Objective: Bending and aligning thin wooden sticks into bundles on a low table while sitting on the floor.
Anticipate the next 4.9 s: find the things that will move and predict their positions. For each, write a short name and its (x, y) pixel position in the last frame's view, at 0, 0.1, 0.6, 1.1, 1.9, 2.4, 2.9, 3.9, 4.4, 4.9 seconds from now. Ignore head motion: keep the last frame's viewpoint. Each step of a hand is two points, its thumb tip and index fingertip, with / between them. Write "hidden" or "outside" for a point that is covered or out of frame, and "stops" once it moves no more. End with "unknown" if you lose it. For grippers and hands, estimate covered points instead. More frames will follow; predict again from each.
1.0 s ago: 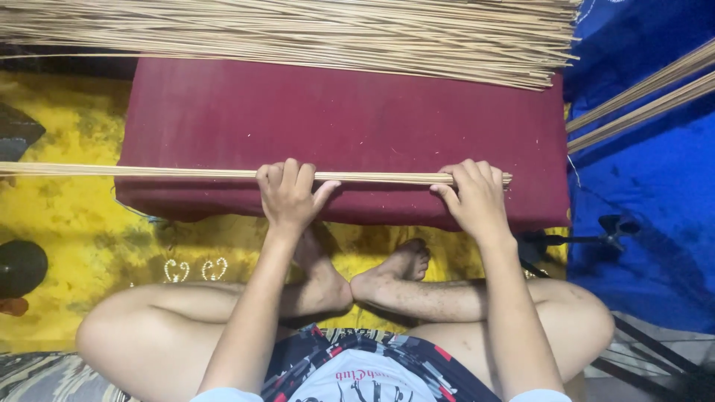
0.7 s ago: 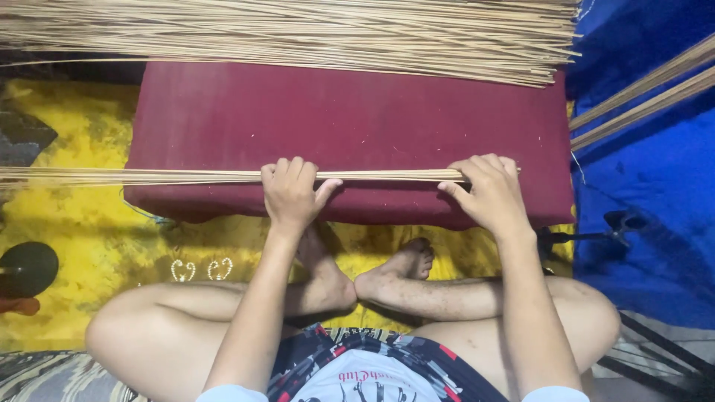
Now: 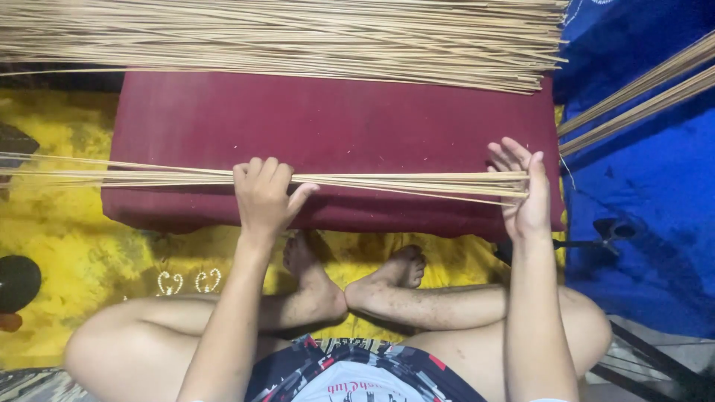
right hand: (543, 152)/(507, 139) (541, 154)/(492, 143) (515, 172)/(516, 151) (462, 181)/(471, 169) (463, 175)/(471, 176) (463, 172)/(466, 178) (454, 174)/(454, 181) (448, 207)/(445, 205) (540, 159)/(522, 143) (504, 178)/(499, 156)

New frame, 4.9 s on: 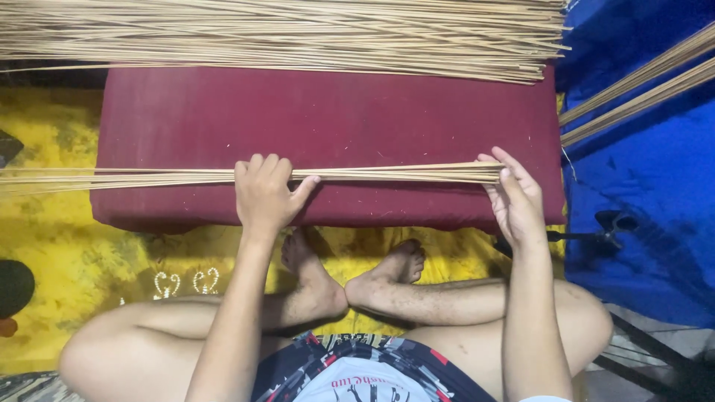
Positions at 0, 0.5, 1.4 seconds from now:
right hand: (505, 173)/(499, 151) (498, 178)/(503, 152) (499, 176)/(498, 169)

